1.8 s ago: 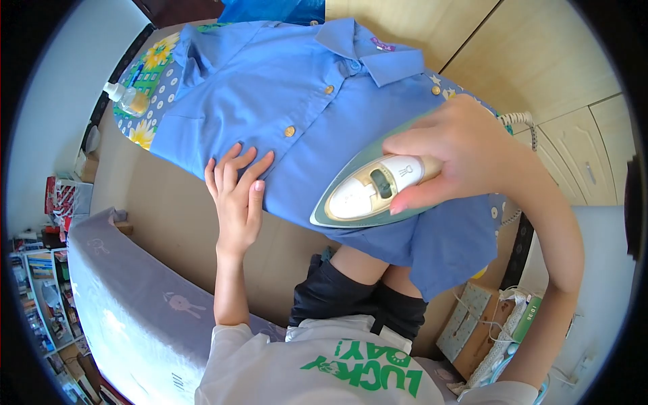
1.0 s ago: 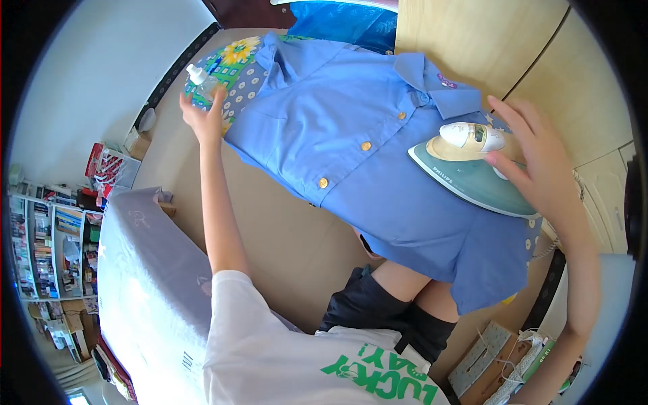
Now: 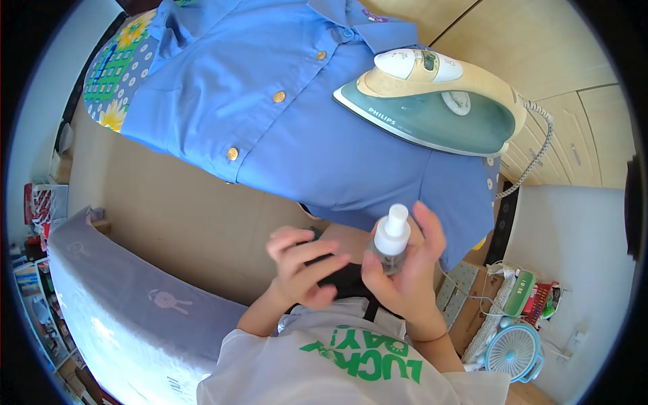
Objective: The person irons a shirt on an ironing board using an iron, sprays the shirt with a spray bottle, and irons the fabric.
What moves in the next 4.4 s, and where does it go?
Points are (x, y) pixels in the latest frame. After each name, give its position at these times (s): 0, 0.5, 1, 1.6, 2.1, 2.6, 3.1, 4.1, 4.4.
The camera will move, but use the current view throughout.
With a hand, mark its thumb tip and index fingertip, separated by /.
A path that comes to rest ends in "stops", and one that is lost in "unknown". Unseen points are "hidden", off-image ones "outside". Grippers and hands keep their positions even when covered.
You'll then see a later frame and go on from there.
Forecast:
green and cream steam iron: (437, 104) (437, 104) (437, 104) (437, 104) (437, 104) (437, 104) (423, 113) (472, 51) (527, 97)
small clear spray bottle: (391, 241) (361, 222) (360, 224) (359, 230) (371, 267) (96, 98) (105, 74) stops
blue shirt with gold buttons: (299, 111) (299, 111) (299, 111) (299, 111) (299, 111) (299, 111) (299, 111) (299, 111) (314, 117)
left hand: (350, 273)/(346, 251) (332, 225)/(342, 214) (335, 224)/(341, 215) (332, 230)/(335, 227) (367, 302)/(355, 237) (121, 120)/(105, 105) (124, 80)/(104, 87) (266, 19)/(285, 0) (299, 9)/outside
right hand: (364, 255)/(388, 206) (349, 231)/(357, 189) (345, 232)/(357, 195) (342, 239)/(355, 201) (354, 280)/(364, 245) (465, 111)/(478, 55) (407, 99)/(413, 74) (524, 47)/(524, 19) (560, 89)/(567, 74)

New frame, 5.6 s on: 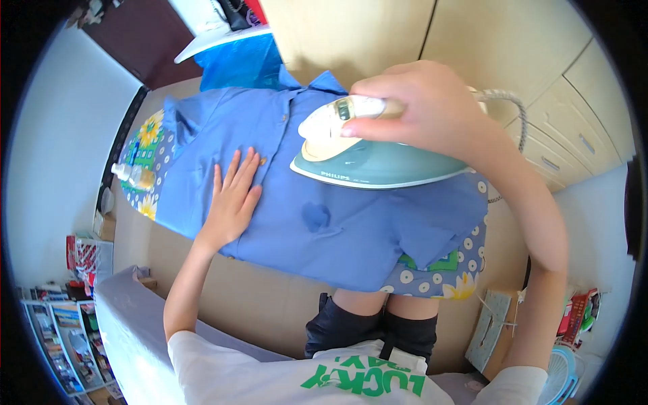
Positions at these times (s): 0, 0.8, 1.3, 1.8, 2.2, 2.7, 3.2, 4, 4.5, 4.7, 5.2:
green and cream steam iron: (383, 147) (355, 160) (359, 159) (355, 160) (356, 162) (354, 165) (350, 169) (354, 172) (338, 171) (345, 169) (352, 160)
blue shirt with gold buttons: (299, 182) (284, 201) (295, 205) (283, 194) stops
left hand: (257, 189)/(249, 154) (354, 286)/(356, 263) (358, 304)/(365, 288) (302, 251)/(282, 227) (306, 261)/(278, 232) (321, 273)/(309, 255) (340, 281)/(332, 262) (340, 285)/(331, 264) stops
right hand: (354, 128)/(369, 102) (320, 156)/(339, 132) (320, 158)/(339, 134) (317, 164)/(343, 137) (331, 165)/(348, 136) (334, 161)/(342, 132) (341, 163)/(342, 127) (351, 166)/(346, 126) (325, 162)/(343, 133) (329, 151)/(343, 130) (338, 97)/(353, 112)

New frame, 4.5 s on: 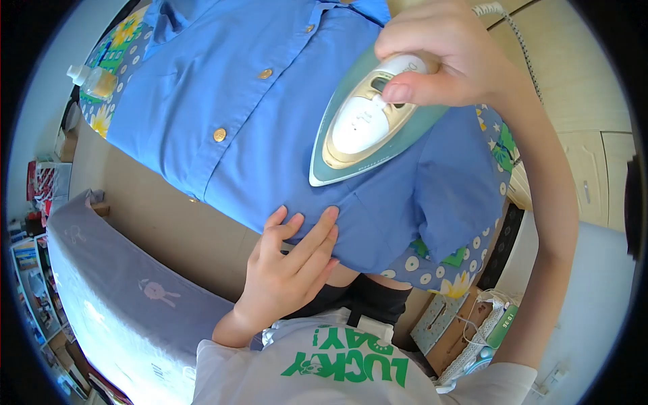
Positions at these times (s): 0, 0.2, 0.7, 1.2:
right hand: (380, 95)/(413, 67) (394, 83)/(410, 65) (420, 23)/(423, 50) (395, 42)/(405, 57)

